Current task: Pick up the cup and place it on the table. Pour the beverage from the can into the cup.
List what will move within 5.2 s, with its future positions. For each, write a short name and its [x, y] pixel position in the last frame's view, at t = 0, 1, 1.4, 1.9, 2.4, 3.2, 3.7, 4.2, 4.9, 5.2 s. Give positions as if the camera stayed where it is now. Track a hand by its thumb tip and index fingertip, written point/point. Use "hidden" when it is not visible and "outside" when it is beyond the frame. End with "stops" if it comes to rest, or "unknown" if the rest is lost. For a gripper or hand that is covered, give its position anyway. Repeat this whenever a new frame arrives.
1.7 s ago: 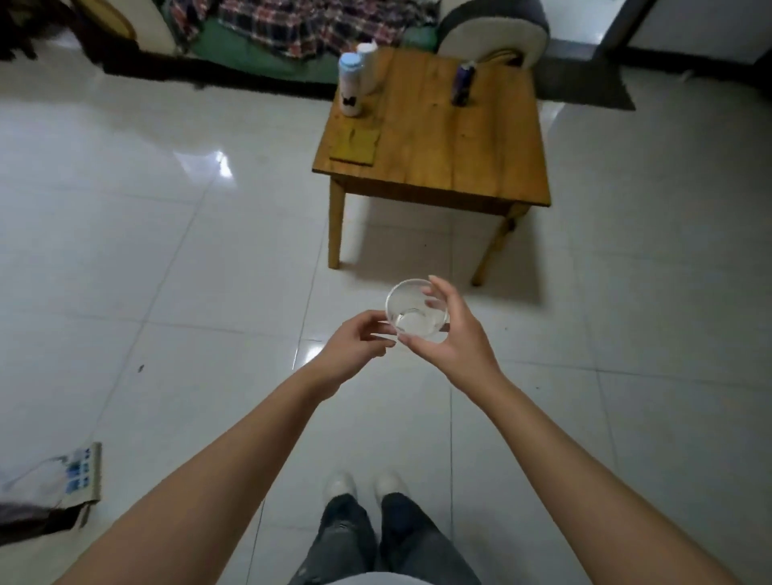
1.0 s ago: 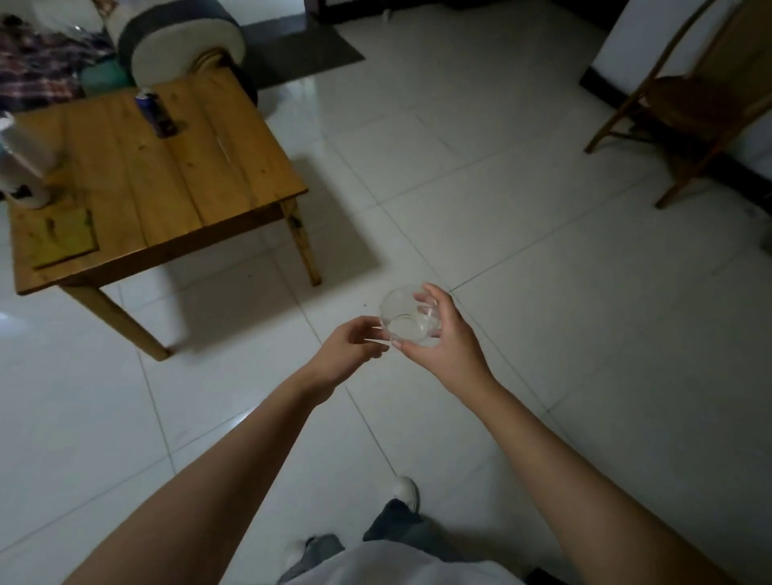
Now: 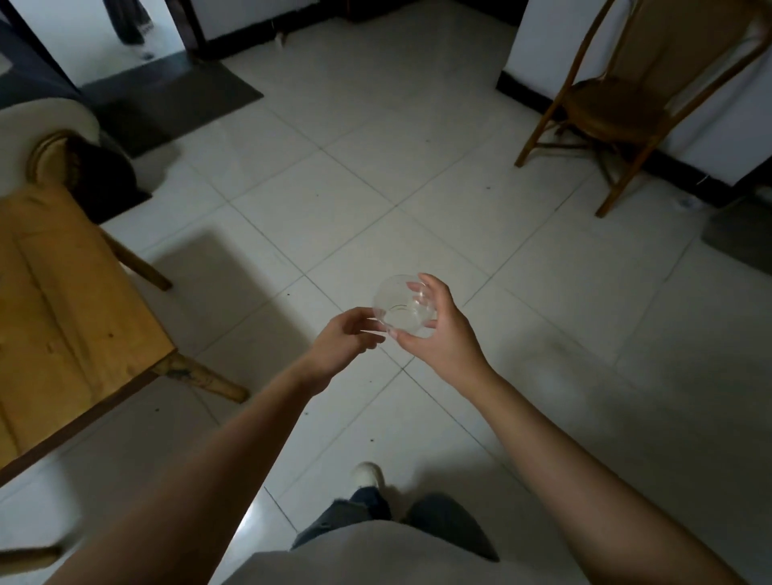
clear plastic cup: [404, 305] [340, 105] [220, 81] [77, 87] outside outside outside outside outside outside
left hand: [366, 343]/[385, 318] [330, 149]/[331, 134] [222, 118]/[220, 106] [98, 122]/[89, 112] [4, 135]/outside outside outside outside [3, 275]/outside outside
right hand: [389, 329]/[416, 274] [340, 118]/[334, 87] [223, 94]/[212, 65] [88, 97]/[55, 70] outside outside outside outside outside outside

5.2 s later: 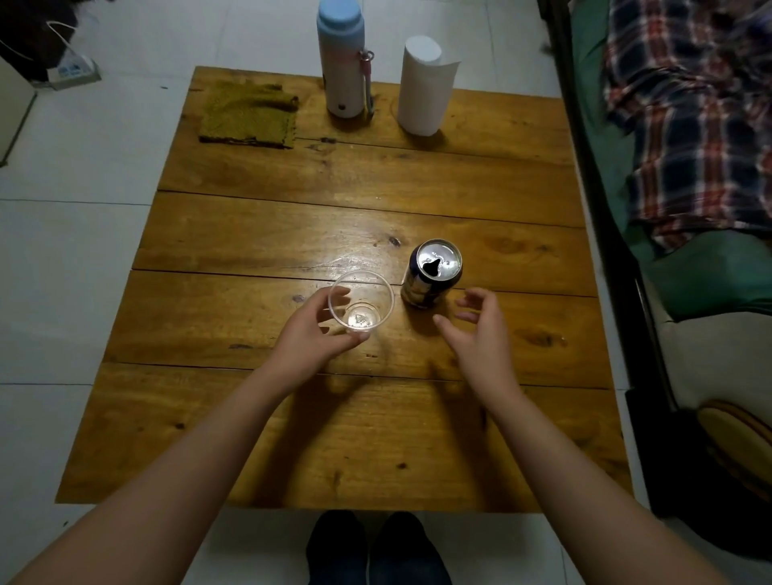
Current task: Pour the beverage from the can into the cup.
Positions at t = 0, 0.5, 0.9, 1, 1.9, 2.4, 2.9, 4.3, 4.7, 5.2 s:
clear plastic cup: [361, 304] [355, 294] [354, 281] [353, 277] [452, 298] [466, 263] [461, 277] [452, 277] [447, 281] [444, 271]
blue Pepsi can: [431, 274] [432, 271] [444, 258] [449, 246] [746, 86] outside outside hidden hidden hidden
left hand: [369, 337]/[353, 289] [364, 324]/[350, 282] [364, 314]/[345, 261] [364, 309]/[344, 255] [492, 404]/[429, 220] [523, 390]/[452, 168] [507, 397]/[439, 180] [514, 423]/[412, 174] [511, 429]/[405, 182] [515, 416]/[410, 180]
right hand: [431, 315]/[459, 286] [407, 294]/[447, 244] [414, 282]/[455, 233] [418, 271]/[460, 218] [630, 205]/outside unknown

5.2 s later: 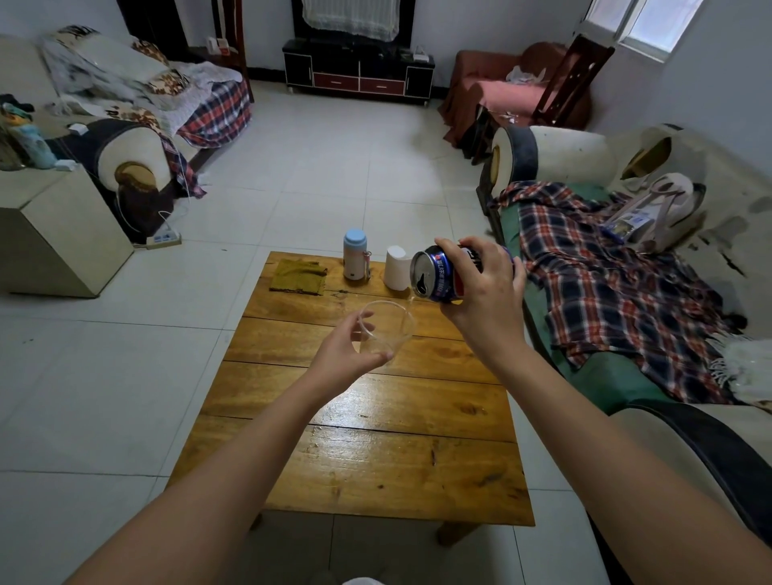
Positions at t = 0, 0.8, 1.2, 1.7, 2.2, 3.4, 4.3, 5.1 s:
left hand: [396, 355]/[378, 313] [398, 350]/[378, 308] [398, 349]/[380, 308] [396, 349]/[377, 307] [395, 351]/[377, 307] [401, 355]/[383, 312] [406, 359]/[388, 318] [408, 359]/[392, 320]
right hand: [444, 297]/[443, 240] [446, 292]/[445, 235] [450, 293]/[446, 236] [449, 291]/[448, 238] [444, 294]/[442, 240] [438, 299]/[433, 248] [439, 304]/[433, 253] [440, 302]/[430, 256]

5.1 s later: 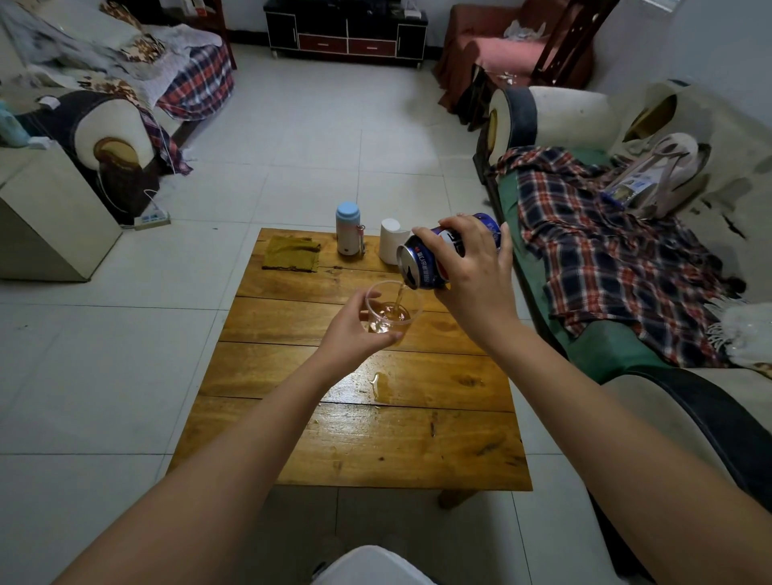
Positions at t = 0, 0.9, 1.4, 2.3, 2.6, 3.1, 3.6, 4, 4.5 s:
clear plastic cup: [390, 310] [386, 309] [380, 306] [353, 341] [350, 352] [348, 354] stops
blue Pepsi can: [443, 253] [434, 267] [424, 271] [417, 326] [414, 345] [414, 344] [414, 340] [409, 318] [380, 289]
left hand: [403, 336]/[386, 296] [397, 334]/[380, 296] [393, 330]/[375, 293] [362, 358]/[348, 332] [358, 369]/[345, 343] [356, 371]/[343, 345] [352, 371]/[336, 340] [335, 353]/[319, 328] [351, 339]/[358, 320]
right hand: [435, 276]/[423, 227] [424, 291]/[421, 237] [409, 292]/[429, 240] [399, 340]/[426, 307] [398, 359]/[424, 330] [397, 358]/[423, 330] [396, 352]/[425, 323] [391, 331]/[420, 297] [362, 309]/[387, 264]

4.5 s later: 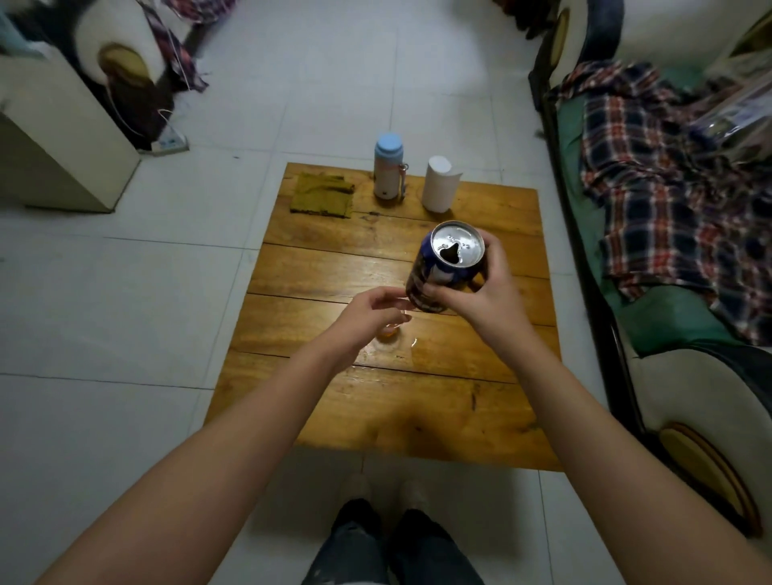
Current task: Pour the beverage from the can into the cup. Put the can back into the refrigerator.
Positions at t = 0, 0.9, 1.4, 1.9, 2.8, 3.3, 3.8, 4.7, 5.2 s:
blue Pepsi can: [446, 265] [207, 440] outside outside outside outside outside outside outside
left hand: [402, 317]/[410, 295] [221, 502]/[220, 455] outside outside outside outside outside outside outside
right hand: [422, 290]/[457, 232] [211, 485]/[187, 394] outside outside outside outside outside outside outside

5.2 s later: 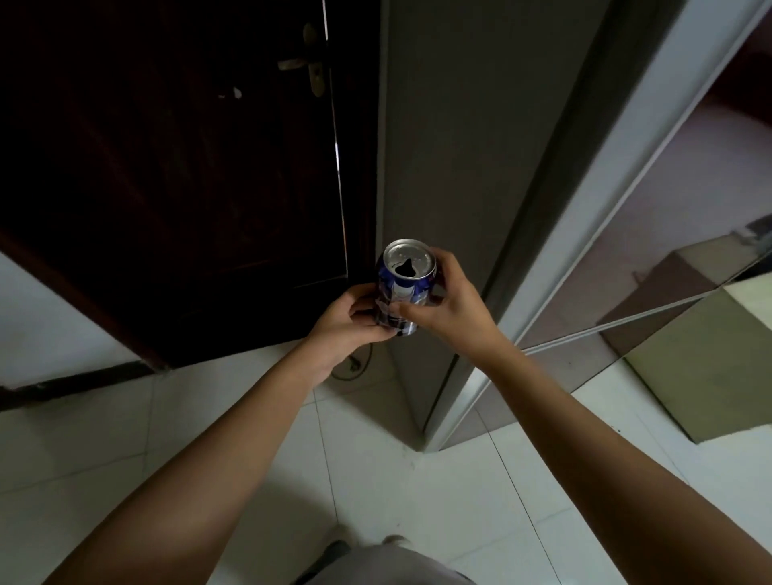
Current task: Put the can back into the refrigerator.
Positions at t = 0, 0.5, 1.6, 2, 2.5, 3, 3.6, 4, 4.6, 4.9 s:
blue Pepsi can: [404, 286] [474, 280] [652, 329] [655, 347] [671, 388] [731, 437] outside outside outside outside
dark red upper refrigerator door: [645, 193] [645, 193] [712, 162] [711, 165] [701, 164] [721, 193] [765, 232] outside outside outside
left hand: [396, 334]/[386, 288] [426, 320]/[448, 277] [540, 276]/[516, 246] [542, 256]/[526, 258] [543, 257]/[524, 260] [624, 332]/[582, 329] outside/[749, 430] outside outside outside
right hand: [391, 309]/[416, 251] [453, 297]/[498, 242] [625, 339]/[697, 293] [630, 356]/[707, 311] [637, 392]/[725, 356] [694, 442]/outside outside outside outside outside

